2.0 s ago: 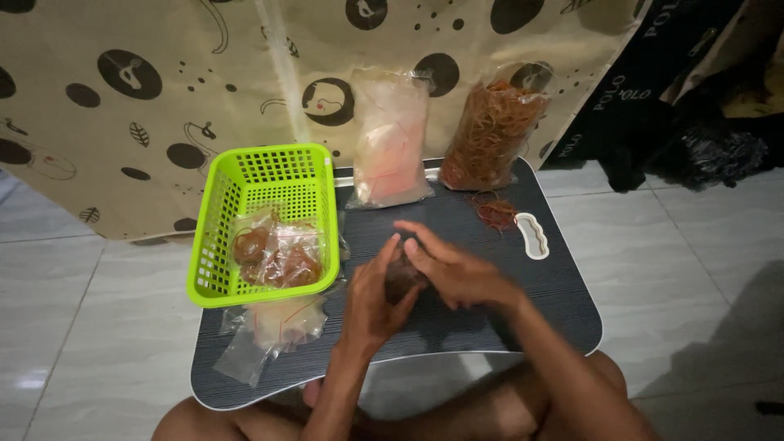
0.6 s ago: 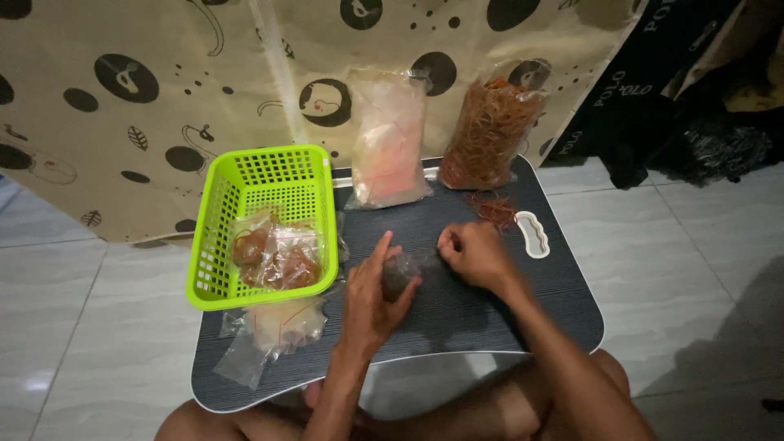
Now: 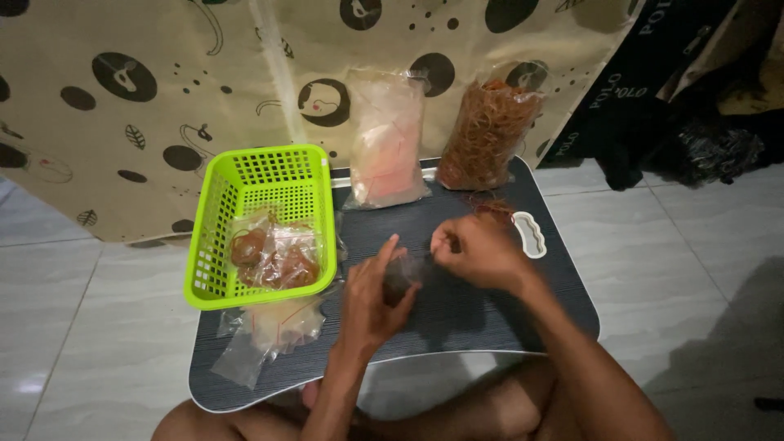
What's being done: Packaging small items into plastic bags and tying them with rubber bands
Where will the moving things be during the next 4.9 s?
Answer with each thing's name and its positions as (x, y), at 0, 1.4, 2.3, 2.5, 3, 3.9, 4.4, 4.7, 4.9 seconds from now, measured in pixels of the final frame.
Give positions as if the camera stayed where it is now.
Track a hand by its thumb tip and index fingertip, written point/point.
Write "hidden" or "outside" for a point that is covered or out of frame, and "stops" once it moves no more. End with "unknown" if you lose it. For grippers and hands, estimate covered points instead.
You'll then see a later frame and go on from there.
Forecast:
small clear bag of rubber bands: (403, 277) (398, 279) (401, 274) (399, 278) (399, 277) (406, 297) (404, 308) (405, 316) (400, 312)
left hand: (417, 289)/(393, 236) (416, 285)/(385, 234) (419, 288)/(389, 235) (418, 289)/(387, 235) (417, 286)/(390, 238) (409, 279)/(404, 262) (399, 281)/(407, 281) (400, 286)/(409, 287) (391, 280)/(398, 286)
right hand: (439, 249)/(436, 252) (433, 253)/(430, 247) (420, 249)/(420, 248) (413, 254)/(410, 254) (410, 249)/(404, 256) (425, 277)/(424, 273) (420, 287)/(421, 274) (416, 289)/(414, 294) (418, 290)/(419, 297)

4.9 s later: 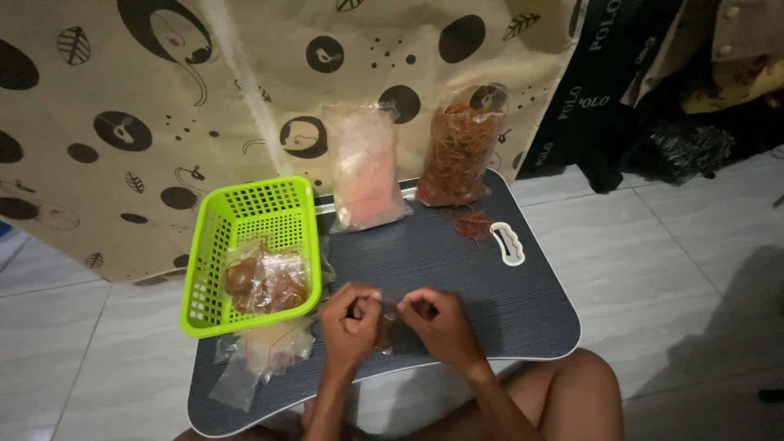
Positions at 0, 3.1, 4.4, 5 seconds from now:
small clear bag of rubber bands: (387, 327) (265, 275) stops
small empty clear plastic bag: hidden (276, 343) (272, 342) (391, 292)
left hand: (374, 296)/(380, 301) (319, 342)/(291, 333) (288, 340)/(282, 340) (398, 288)/(400, 287)
right hand: (400, 304)/(402, 311) (406, 282)/(417, 293) (405, 284)/(417, 297) (404, 297)/(401, 289)

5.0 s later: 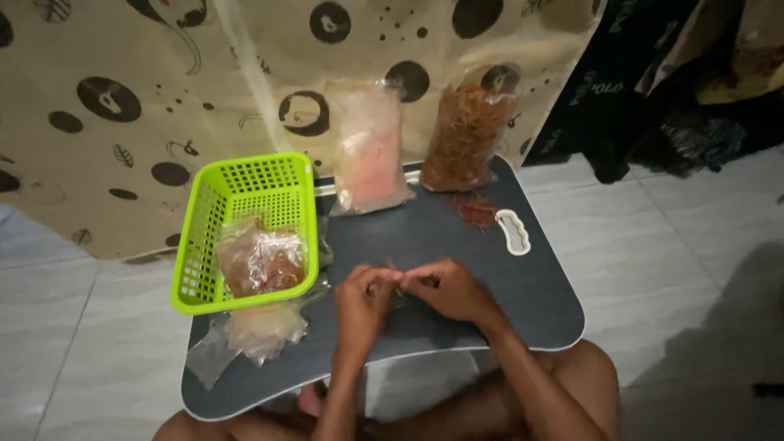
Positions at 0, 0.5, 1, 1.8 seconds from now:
small empty clear plastic bag: (392, 282) (394, 268) (374, 288) (369, 274)
small flat clear plastic bag: hidden hidden (411, 301) (309, 350)
left hand: (399, 278)/(401, 276) (416, 303)/(392, 247) (399, 287)/(358, 259) (401, 279)/(367, 245)
right hand: (405, 287)/(402, 279) (411, 275)/(407, 272) (414, 292)/(399, 278) (386, 315)/(370, 298)

